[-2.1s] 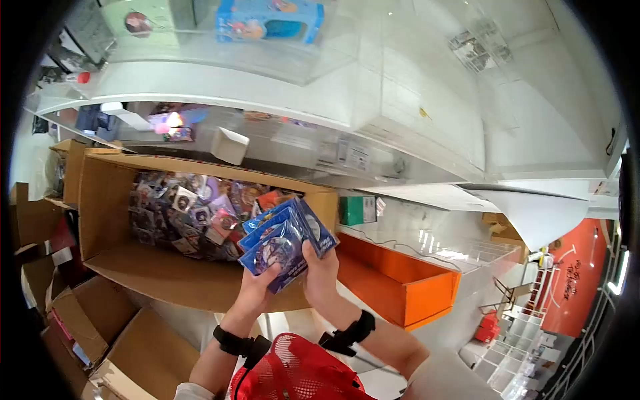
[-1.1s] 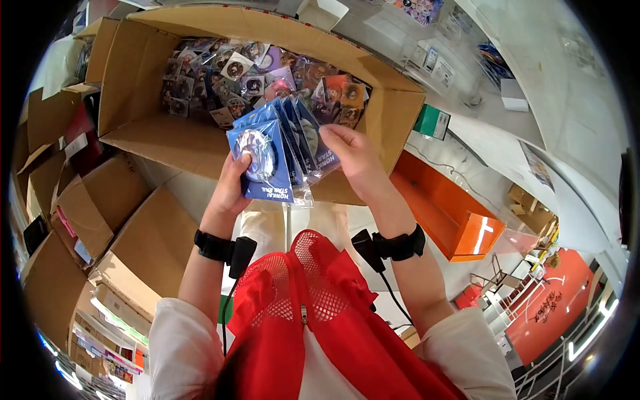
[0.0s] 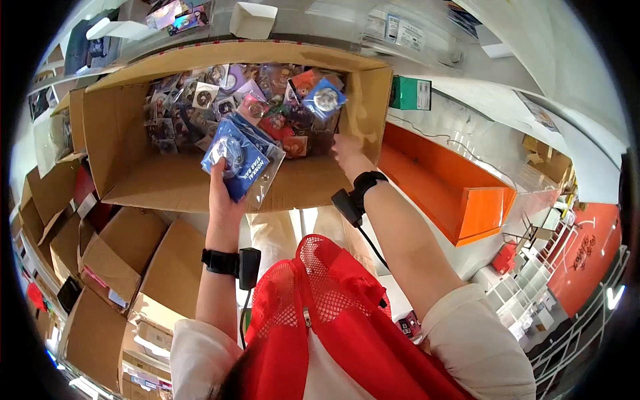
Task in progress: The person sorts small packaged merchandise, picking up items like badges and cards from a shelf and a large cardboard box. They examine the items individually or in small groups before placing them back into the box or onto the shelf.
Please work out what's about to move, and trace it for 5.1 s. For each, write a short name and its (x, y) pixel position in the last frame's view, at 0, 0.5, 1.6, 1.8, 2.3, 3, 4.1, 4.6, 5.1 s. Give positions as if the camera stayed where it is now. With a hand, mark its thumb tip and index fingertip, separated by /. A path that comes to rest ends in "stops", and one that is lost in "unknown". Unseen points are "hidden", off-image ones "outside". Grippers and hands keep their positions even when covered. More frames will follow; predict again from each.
blue badge packet with dark portrait: (258, 140) (285, 137) (301, 127) (297, 130) (297, 130) (297, 130) hidden hidden hidden
blue badge packet with pale portrait: (233, 159) (252, 163) (224, 167) (240, 164) (269, 140) (325, 165) hidden (303, 124) (303, 124)
blue badge packet with pink portrait: hidden hidden hidden hidden (248, 171) (236, 158) (291, 140) (308, 158) (267, 117)
blue badge packet with yellow portrait: hidden hidden hidden hidden hidden (203, 176) (227, 169) (220, 170) (252, 184)
left hand: (220, 159)/(231, 152) (247, 162)/(251, 154) (210, 169)/(217, 163) (223, 167)/(230, 162) (234, 173)/(237, 166) (212, 173)/(212, 168) (223, 174)/(219, 166) (218, 177)/(217, 170) (250, 187)/(247, 188)
right hand: (336, 136)/(335, 137) (288, 153)/(282, 154) (330, 152)/(328, 151) (307, 145)/(296, 149) (285, 147)/(285, 148) (332, 177)/(333, 170) (305, 154)/(301, 152) (319, 167)/(319, 162) (289, 176)/(283, 174)

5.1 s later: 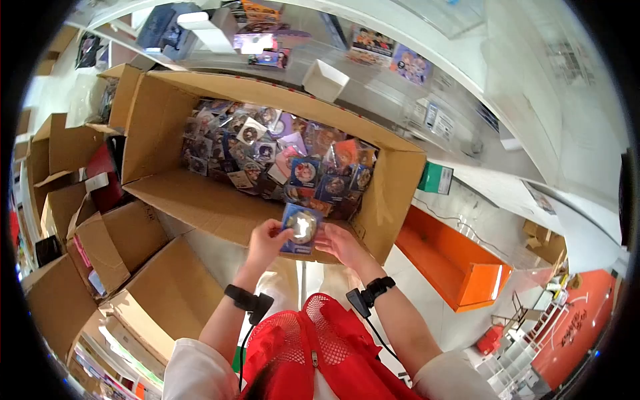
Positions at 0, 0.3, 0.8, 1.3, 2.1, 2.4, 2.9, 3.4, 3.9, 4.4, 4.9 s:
blue badge packet with yellow portrait: (301, 228) (321, 218) (342, 229) (281, 192) stops
round badge in clear sleeve: hidden hidden hidden hidden hidden hidden (467, 138) (459, 136) (472, 136) (298, 199) (332, 193)
silver-backed badge in clear sleeve: hidden hidden hidden hidden hidden hidden hidden hidden hidden (295, 201) (246, 206)
left hand: (289, 231)/(286, 231) (283, 224)/(285, 219) (251, 228)/(256, 225) (247, 228)/(253, 225) (298, 175)/(304, 167) (318, 186)/(322, 179) (322, 176)/(328, 169) (318, 185)/(321, 179) (353, 170)/(360, 164) (288, 194)/(306, 193) (253, 209)/(258, 208)
right hand: (325, 230)/(318, 227) (333, 222)/(331, 218) (344, 234)/(347, 230) (347, 217)/(349, 214) (463, 145)/(468, 144) (461, 150)/(467, 147) (468, 137)/(472, 146) (456, 133)/(461, 139) (478, 137)/(464, 144) (304, 215)/(312, 196) (334, 197)/(350, 187)

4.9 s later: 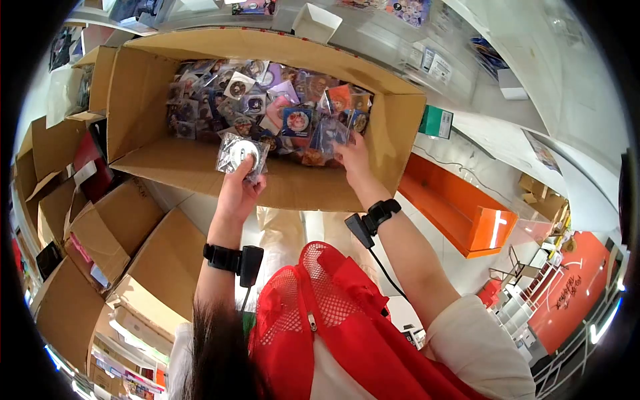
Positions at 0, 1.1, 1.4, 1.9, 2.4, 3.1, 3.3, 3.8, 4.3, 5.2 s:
silver-backed badge in clear sleeve: (241, 155) (354, 154) (346, 164) (344, 158) (321, 159) (323, 153) (315, 116) (313, 108) stops
small silver badge in clear sleeve: hidden (269, 162) (270, 164) (298, 119) (305, 114) stops
badge packet with white barcode card: (440, 68) (440, 68) (440, 68) (440, 68) (440, 68) (440, 68) (440, 68) (440, 68) (438, 68) (422, 57)
left hand: (248, 158)/(255, 156) (276, 148)/(287, 150) (282, 151)/(288, 151) (299, 124)/(272, 128) (318, 155)/(320, 149) (309, 166)/(296, 150) (302, 163)/(290, 150) (308, 161)/(297, 150) (327, 144)/(316, 137) (335, 131)/(329, 124)
right hand: (334, 140)/(349, 130) (362, 161)/(361, 159) (358, 167)/(360, 165) (356, 168)/(360, 163) (338, 168)/(341, 159) (341, 157)/(340, 155) (340, 141)/(341, 140) (438, 95)/(437, 97) (438, 74)/(448, 77) (426, 50)/(423, 50)

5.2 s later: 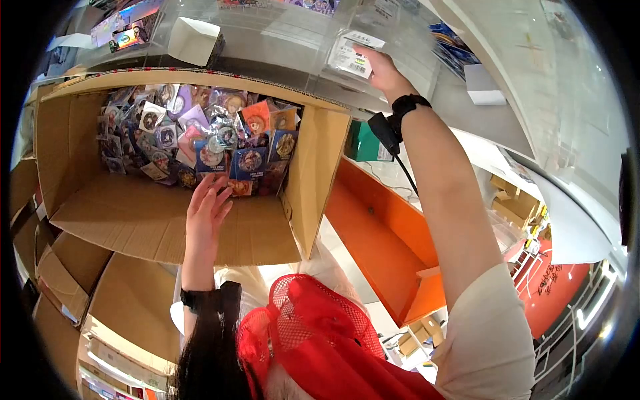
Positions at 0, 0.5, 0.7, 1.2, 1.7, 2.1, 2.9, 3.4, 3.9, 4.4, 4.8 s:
purple badge packet with white backing: hidden hidden hidden (180, 230) (166, 174) (161, 120) (161, 120) (161, 120) hidden hidden hidden
blue-edged badge packet: hidden hidden hidden hidden hidden hidden (230, 208) (156, 121) (169, 105) stops
badge packet with white barcode card: (354, 56) (372, 76) (274, 161) (227, 219) (267, 217) (254, 226) (257, 217) (276, 224) (234, 225) (210, 223) (216, 197)
left hand: (211, 189)/(212, 175) (180, 183)/(190, 161) (200, 201)/(214, 183) (168, 226)/(207, 218) (161, 183)/(160, 171) (210, 214)/(224, 208) (208, 233)/(216, 222) (153, 169)/(137, 152) (193, 217)/(224, 217) (186, 229)/(191, 213) (104, 193)/(94, 177)
right hand: (358, 46)/(356, 46) (391, 70)/(382, 67) (285, 155)/(280, 140) (221, 225)/(216, 206) (266, 218)/(268, 207) (254, 229)/(255, 217) (262, 218)/(267, 207) (280, 227)/(285, 215) (252, 242)/(246, 224) (233, 242)/(231, 236) (227, 212)/(225, 212)

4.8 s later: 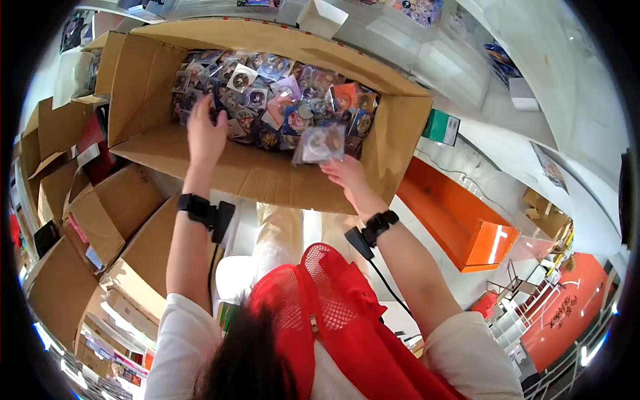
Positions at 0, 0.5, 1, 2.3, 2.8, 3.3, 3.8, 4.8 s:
small white box: (523, 94) (523, 94) (523, 94) (523, 94) hidden hidden hidden (492, 91)
left hand: (223, 111)/(214, 96) (226, 70)/(221, 51) (250, 111)/(251, 94) (264, 84)/(263, 74) (298, 109)/(301, 100) (303, 110)/(306, 103) (287, 118)/(290, 109) (319, 113)/(322, 107)
right hand: (332, 156)/(328, 157) (226, 227)/(223, 227) (221, 306)/(223, 315) (482, 75)/(487, 74) (493, 67)/(500, 58) (495, 70)/(497, 61) (498, 66)/(503, 62) (500, 99)/(492, 99)

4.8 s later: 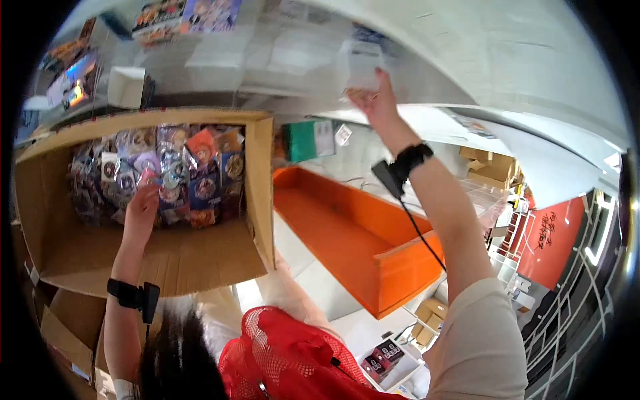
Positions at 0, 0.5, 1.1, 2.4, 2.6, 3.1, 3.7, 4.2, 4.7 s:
small white box: (362, 66) (596, 121) (473, 16) stops
orange badge packet with white backing: hidden hidden hidden (324, 9) (282, 78) (182, 218) (193, 218) (113, 195) (113, 195)
green badge packet with white backing: hidden hidden hidden hidden hidden (147, 241) (88, 247) (95, 246) (100, 248)
flat packet with white label: hidden hidden hidden hidden hidden (154, 270) (104, 277) (113, 279) (91, 275)
left hand: (154, 197)/(157, 187) (139, 203)/(142, 186) (121, 232)/(123, 224) (148, 177)/(153, 170) (146, 180)/(158, 170) (137, 250)/(140, 229) (89, 270)/(87, 259) (95, 270)/(94, 260) (95, 278)/(89, 271)

